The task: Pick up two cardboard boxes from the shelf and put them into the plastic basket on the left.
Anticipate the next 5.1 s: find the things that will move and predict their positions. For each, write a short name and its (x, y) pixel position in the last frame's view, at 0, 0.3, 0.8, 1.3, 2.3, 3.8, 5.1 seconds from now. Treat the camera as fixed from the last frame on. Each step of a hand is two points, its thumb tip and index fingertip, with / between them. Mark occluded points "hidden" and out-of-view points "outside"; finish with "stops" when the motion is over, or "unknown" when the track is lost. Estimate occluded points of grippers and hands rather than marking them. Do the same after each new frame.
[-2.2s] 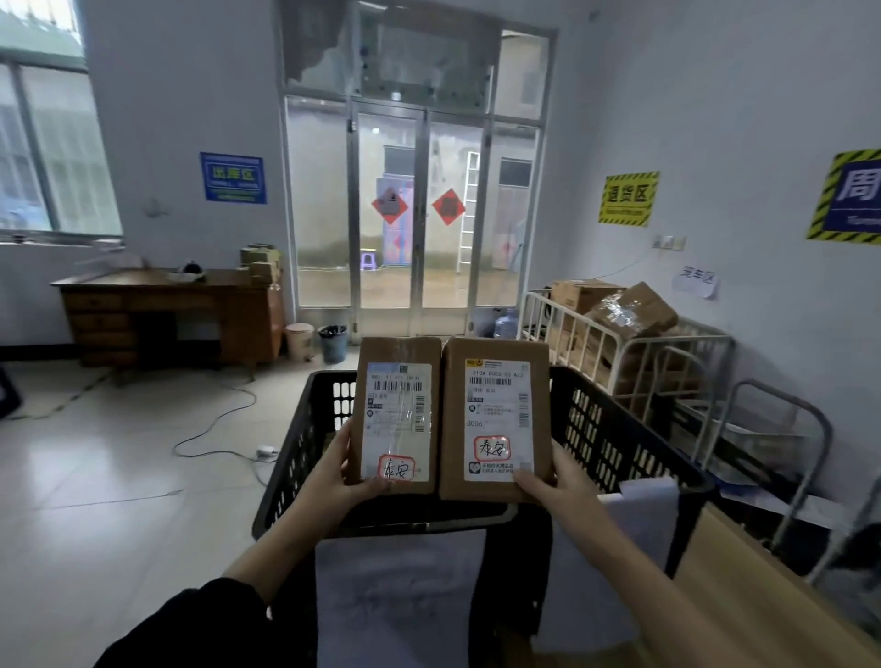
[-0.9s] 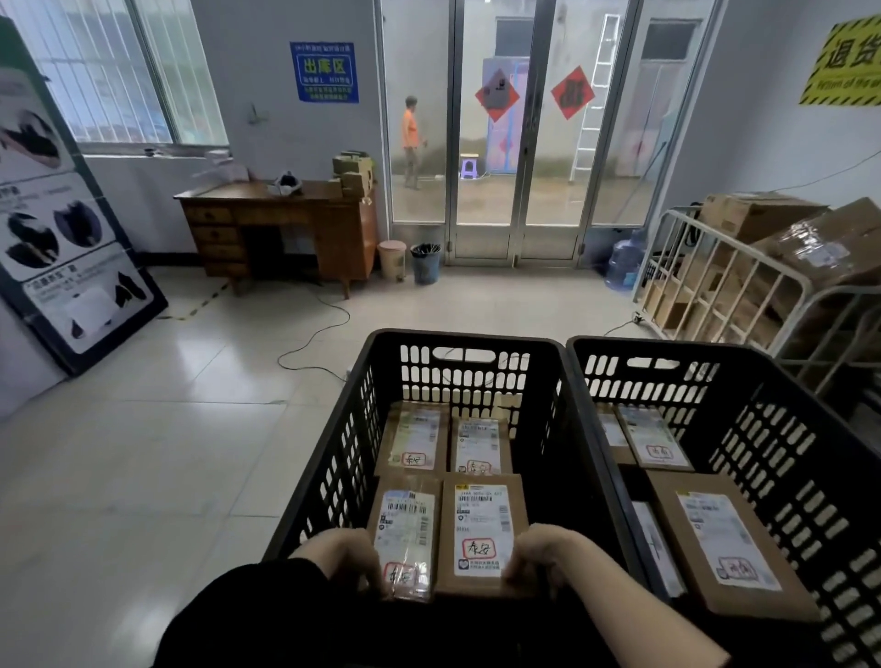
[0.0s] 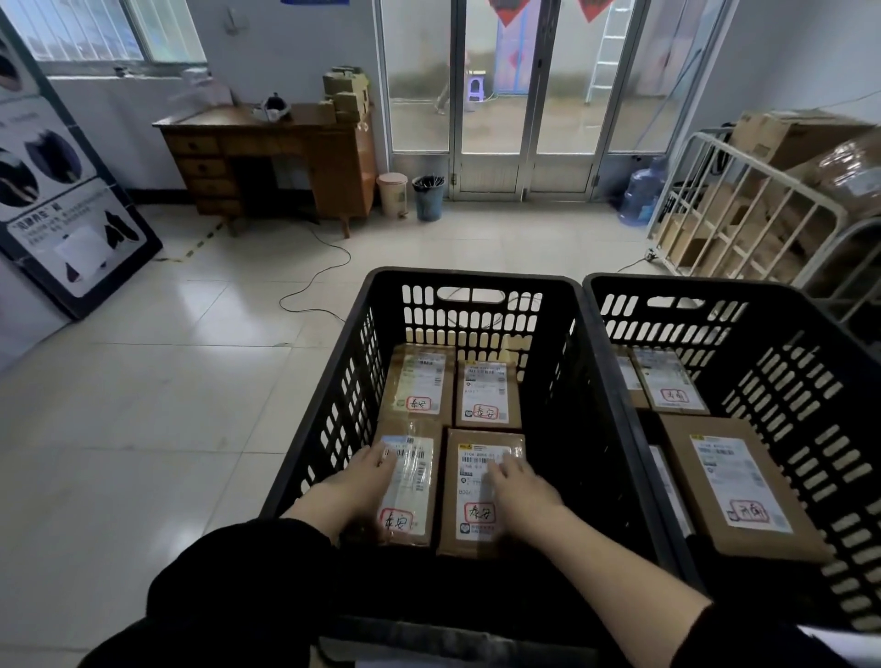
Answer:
left hand: (389, 533)/(394, 445) (391, 533)/(401, 446) (414, 509)/(412, 438) (463, 535)/(451, 445) outside unknown
right hand: (490, 518)/(490, 454) (486, 522)/(478, 468) (488, 521)/(490, 453) (508, 536)/(528, 467) outside unknown

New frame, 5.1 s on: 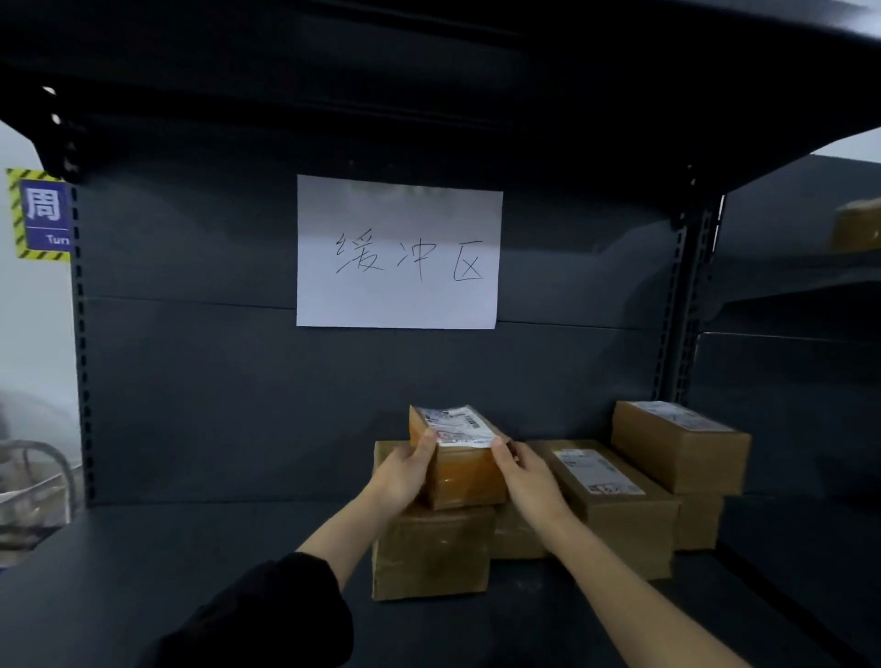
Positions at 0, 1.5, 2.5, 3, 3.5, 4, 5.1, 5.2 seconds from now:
small orange-taped cardboard box: (460, 455) (214, 540) (214, 540) (214, 540) (214, 540) (214, 540) (247, 521) (245, 516)
large cardboard box with green-tinted label: (431, 537) (431, 537) (429, 515) (412, 496) (408, 498) (359, 489) (357, 476) (354, 467)
left hand: (435, 424)/(432, 444) (193, 615)/(154, 557) (398, 498)/(402, 518) (369, 588)/(361, 512) (360, 605)/(327, 517) (229, 641)/(210, 571) (240, 590)/(216, 533) (244, 587)/(230, 533)
right hand: (494, 434)/(492, 438) (264, 605)/(286, 524) (470, 500)/(466, 520) (438, 585)/(446, 537) (438, 589)/(460, 513) (376, 572)/(395, 500) (377, 544)/(386, 489) (382, 528)/(391, 476)

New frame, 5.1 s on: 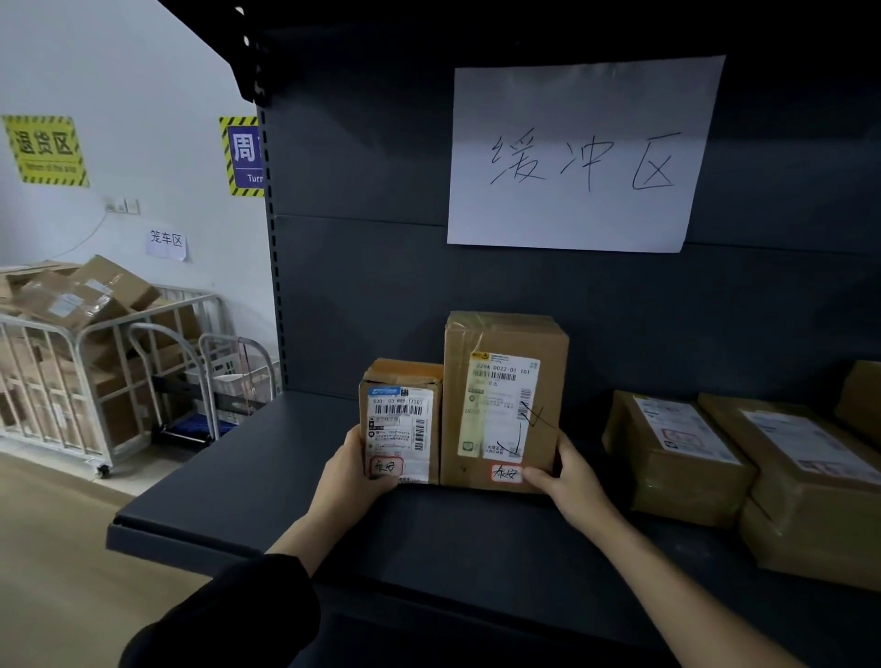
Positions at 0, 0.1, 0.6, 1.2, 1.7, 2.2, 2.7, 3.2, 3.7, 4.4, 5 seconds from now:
small orange-taped cardboard box: (402, 423) (401, 418) (432, 394) (319, 458) outside hidden hidden hidden hidden hidden hidden
large cardboard box with green-tinted label: (502, 401) (500, 390) (552, 373) (455, 408) (197, 447) outside hidden hidden hidden outside outside
left hand: (397, 479)/(377, 428) (400, 478)/(389, 430) (426, 462)/(414, 405) (320, 546)/(297, 471) outside unknown
right hand: (520, 469)/(531, 418) (527, 455)/(537, 406) (570, 442)/(581, 395) (482, 485)/(486, 429) (236, 538)/(241, 478) outside unknown

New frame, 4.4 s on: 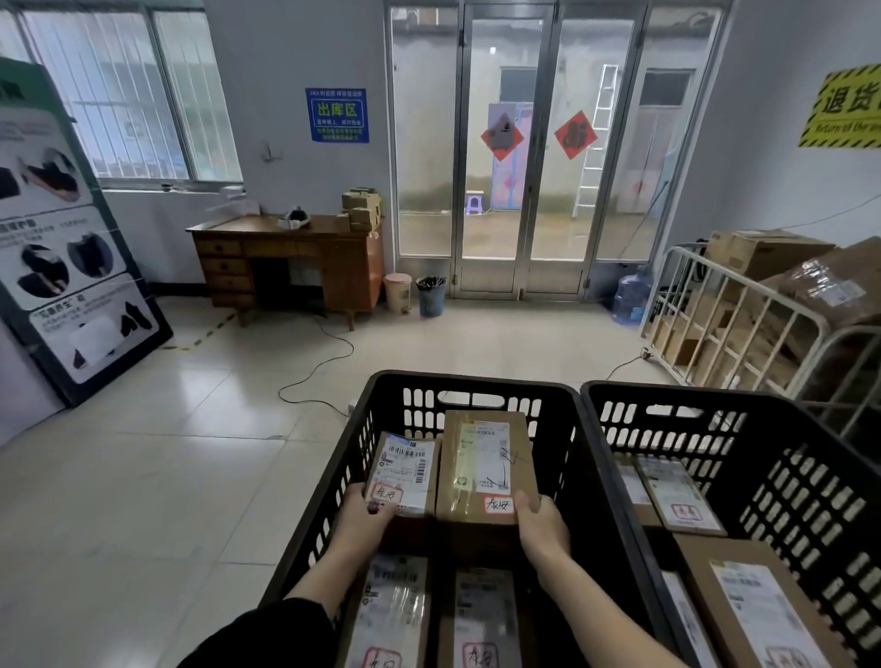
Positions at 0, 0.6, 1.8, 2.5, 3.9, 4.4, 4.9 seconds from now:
left hand: (394, 507)/(377, 490) (400, 494)/(391, 488) (420, 510)/(403, 457) (466, 599)/(444, 524) unknown
right hand: (522, 490)/(520, 498) (521, 481)/(529, 491) (498, 499)/(507, 459) (581, 645)/(597, 561) unknown

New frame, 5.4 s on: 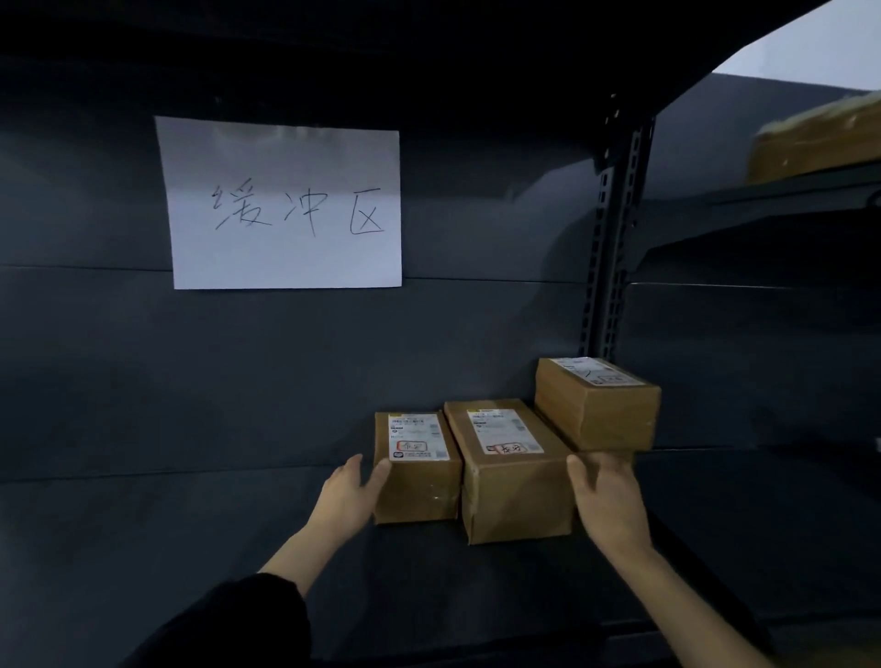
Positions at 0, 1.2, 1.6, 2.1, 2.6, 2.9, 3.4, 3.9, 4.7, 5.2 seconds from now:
small brown cardboard box with white label: (416, 463) (327, 455) (327, 475) (331, 489) (320, 503) (246, 525) outside hidden hidden hidden
large brown cardboard box with white label: (508, 467) (431, 446) (440, 464) (447, 467) (442, 476) (388, 480) (202, 516) outside hidden hidden
left hand: (389, 458)/(358, 449) (303, 525)/(300, 465) (306, 549)/(288, 463) (304, 573)/(283, 468) (298, 585)/(284, 487) (223, 621)/(200, 517) outside unknown
right hand: (573, 454)/(576, 465) (457, 517)/(476, 454) (457, 533)/(476, 475) (457, 541)/(480, 475) (454, 557)/(463, 495) (407, 563)/(412, 496) (240, 598)/(247, 523) outside unknown

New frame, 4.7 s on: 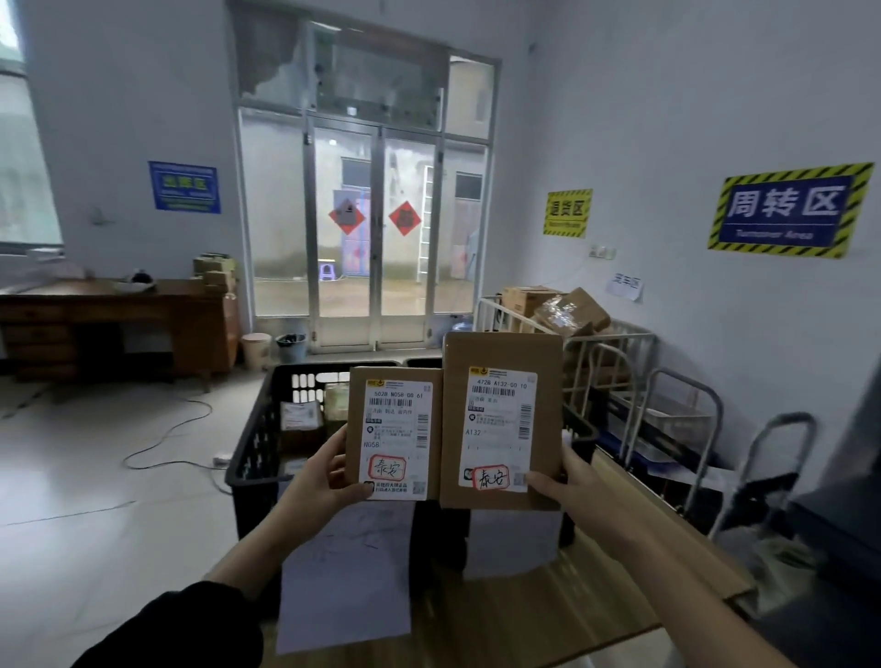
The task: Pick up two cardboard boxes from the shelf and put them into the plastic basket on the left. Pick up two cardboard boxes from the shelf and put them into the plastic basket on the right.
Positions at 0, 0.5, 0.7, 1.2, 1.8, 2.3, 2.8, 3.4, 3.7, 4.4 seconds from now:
small brown cardboard box with white label: (394, 432) (303, 398) (300, 390) (313, 425) (300, 446) stops
large brown cardboard box with white label: (501, 420) (397, 376) (385, 370) (382, 413) (363, 439) (364, 456) (364, 445) stops
left hand: (384, 495)/(366, 423) (290, 447)/(277, 388) (290, 431)/(279, 379) (297, 451)/(299, 431) (283, 472)/(289, 460) (291, 466)/(287, 456) (300, 477)/(296, 432) (315, 471)/(298, 424) (322, 453)/(306, 409) (380, 490)/(371, 441)
right hand: (524, 471)/(526, 438) (419, 407)/(417, 390) (405, 397)/(402, 386) (399, 419)/(407, 429) (379, 441)/(382, 454) (380, 448)/(390, 447) (357, 469)/(359, 440) (359, 463)/(366, 434) (372, 445)/(377, 413) (454, 490)/(464, 449)

